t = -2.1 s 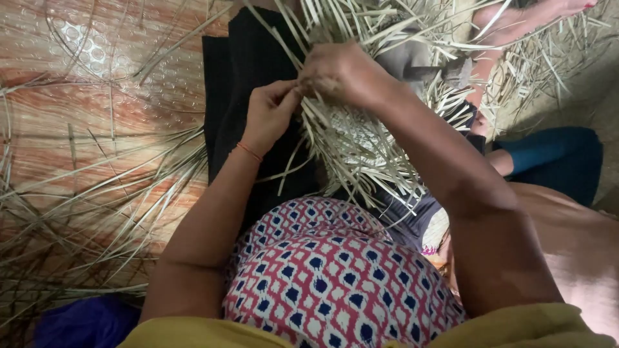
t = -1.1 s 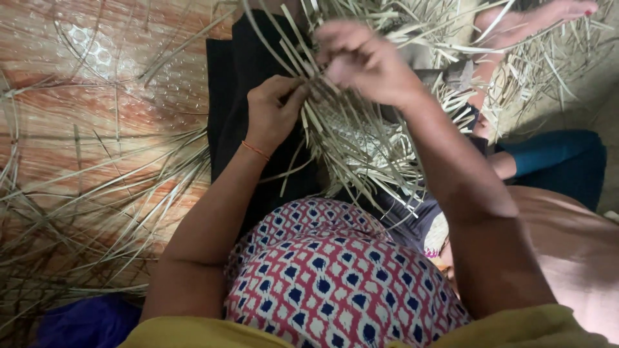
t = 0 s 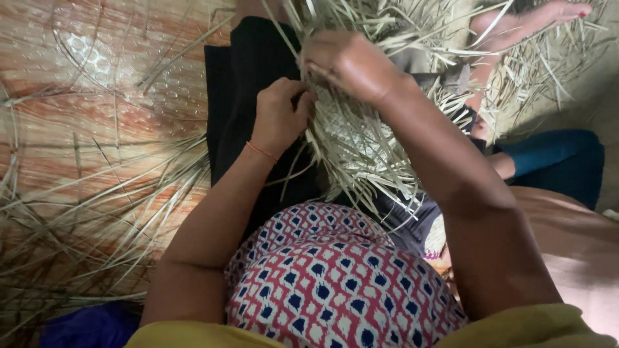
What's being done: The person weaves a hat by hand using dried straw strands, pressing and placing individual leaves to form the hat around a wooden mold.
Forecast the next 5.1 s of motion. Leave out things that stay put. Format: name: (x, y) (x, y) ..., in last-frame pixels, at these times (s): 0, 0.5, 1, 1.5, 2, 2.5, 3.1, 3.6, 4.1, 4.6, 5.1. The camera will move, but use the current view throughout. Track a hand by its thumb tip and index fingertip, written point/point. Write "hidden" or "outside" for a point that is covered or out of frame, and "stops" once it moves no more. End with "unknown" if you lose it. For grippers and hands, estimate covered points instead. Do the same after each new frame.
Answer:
partly woven straw hat: (372, 114) (378, 117) (381, 114) (371, 108) (363, 106) (359, 105) (367, 105) (371, 103) (367, 98) (376, 96) (374, 99)
round wooden hat mold with handle: (410, 73) (410, 73) (410, 73) (410, 73) (396, 80) (392, 85) (403, 82) (407, 80) (400, 75) (417, 68) (421, 70)
left hand: (308, 98)/(311, 91) (307, 85)/(312, 85) (313, 95)/(312, 92) (309, 76)/(306, 92) (303, 73)/(292, 103) (303, 76)/(298, 99) (321, 108)/(319, 105) (317, 104)/(323, 103) (320, 118)/(325, 118) (313, 114)/(316, 113) (304, 118)/(307, 120)
right hand: (311, 61)/(315, 63) (323, 99)/(319, 92) (313, 71)/(316, 65) (343, 99)/(351, 109) (327, 194)/(344, 202) (388, 154)/(380, 152) (461, 214)/(463, 211) (433, 81)/(439, 73) (426, 57)/(422, 60) (425, 62)/(412, 71) (415, 71)/(407, 80)

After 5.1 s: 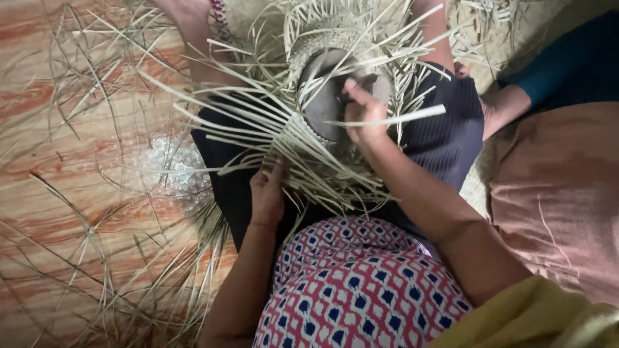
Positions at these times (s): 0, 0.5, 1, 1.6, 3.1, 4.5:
partly woven straw hat: (331, 118) (321, 118) (325, 134) (315, 142) (307, 139) (302, 140)
round wooden hat mold with handle: (339, 92) (341, 89) (336, 114) (319, 126) (306, 138) (289, 147)
left hand: (278, 163)/(283, 160) (276, 160)/(278, 150) (264, 151)/(273, 169) (252, 143)/(259, 169) (315, 163)/(318, 140) (298, 166)/(303, 146)
right hand: (351, 78)/(350, 89) (366, 110)/(374, 88) (372, 104)/(339, 90) (327, 212)/(300, 192) (290, 98)/(280, 94) (303, 101)/(304, 107)

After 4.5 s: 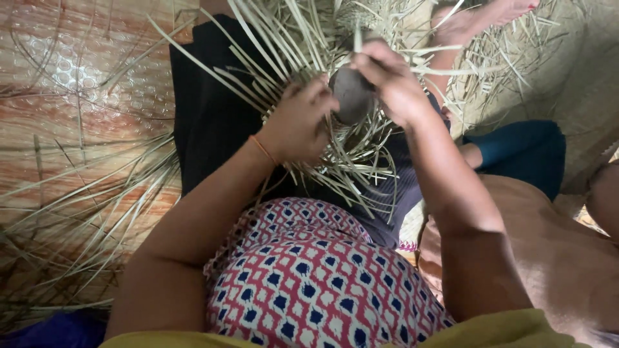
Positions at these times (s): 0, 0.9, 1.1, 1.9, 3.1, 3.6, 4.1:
partly woven straw hat: (334, 102) (334, 104) (332, 102) (327, 105) (320, 113) stops
round wooden hat mold with handle: (354, 87) (354, 87) (354, 87) (353, 71) (364, 77) stops
left hand: (314, 128)/(332, 109) (328, 113)/(324, 119) (331, 113)/(328, 117) (255, 119)/(255, 117) (261, 114)/(265, 114) (257, 119)/(265, 112) (255, 117)/(270, 108)
right hand: (356, 63)/(354, 70) (329, 76)/(328, 68) (332, 71)/(337, 66) (339, 108)/(330, 66) (293, 103)/(273, 102) (260, 109)/(270, 106) (269, 110)/(267, 106)

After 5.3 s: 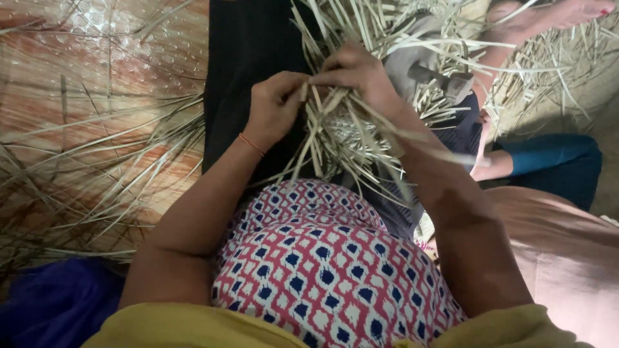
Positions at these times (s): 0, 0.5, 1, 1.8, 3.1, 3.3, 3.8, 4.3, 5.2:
left hand: (303, 91)/(309, 81) (306, 83)/(310, 89) (311, 90)/(309, 90) (308, 82)/(314, 85) (313, 77)/(319, 84) (315, 76)/(320, 79) (319, 80)/(324, 80) (317, 83)/(321, 91) (323, 89)/(319, 84)
right hand: (315, 92)/(313, 84) (319, 95)/(314, 89) (310, 60)/(311, 47) (318, 84)/(323, 80) (330, 92)/(323, 94) (328, 90)/(326, 75) (319, 82)/(325, 73) (321, 61)/(329, 49) (322, 70)/(321, 68)

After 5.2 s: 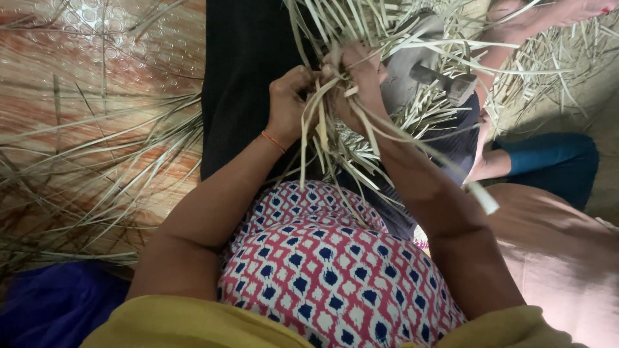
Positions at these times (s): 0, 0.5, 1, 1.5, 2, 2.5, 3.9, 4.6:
left hand: (327, 88)/(323, 83) (321, 91)/(320, 91) (326, 84)/(320, 87) (321, 78)/(321, 74) (322, 76)/(322, 90) (324, 89)/(322, 101) (328, 91)/(328, 88) (330, 92)/(322, 100)
right hand: (326, 69)/(326, 68) (325, 54)/(325, 56) (360, 10)/(345, 13) (378, 141)/(359, 101) (361, 129)/(340, 120) (335, 77)/(321, 71) (353, 46)/(332, 42) (326, 64)/(319, 62)

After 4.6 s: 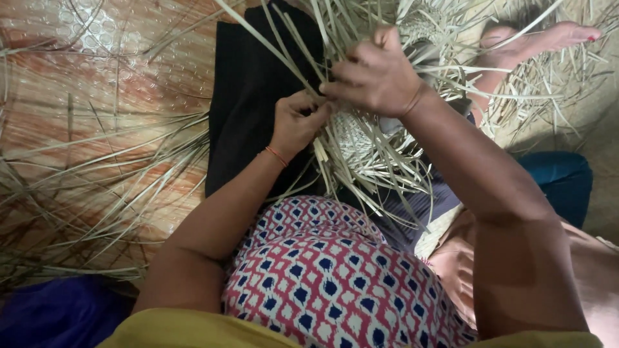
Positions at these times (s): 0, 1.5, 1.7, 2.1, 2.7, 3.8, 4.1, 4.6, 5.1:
partly woven straw hat: (375, 118) (381, 122) (381, 122) (370, 113) (387, 126) stops
single long straw strand: hidden hidden hidden hidden hidden outside outside (383, 137) (474, 108)
left hand: (330, 109)/(322, 116) (319, 111)/(322, 97) (319, 115)/(321, 103) (328, 110)/(333, 96) (237, 46)/(240, 45) (273, 74)/(276, 72) (325, 66)/(328, 64) outside (302, 146)/(298, 130)
right hand: (326, 83)/(319, 82) (327, 104)/(325, 98) (326, 101)/(325, 91) (343, 111)/(345, 112) (414, 161)/(408, 141) (300, 123)/(301, 102) (329, 115)/(328, 105) (425, 220)/(419, 206) (549, 115)/(550, 112)

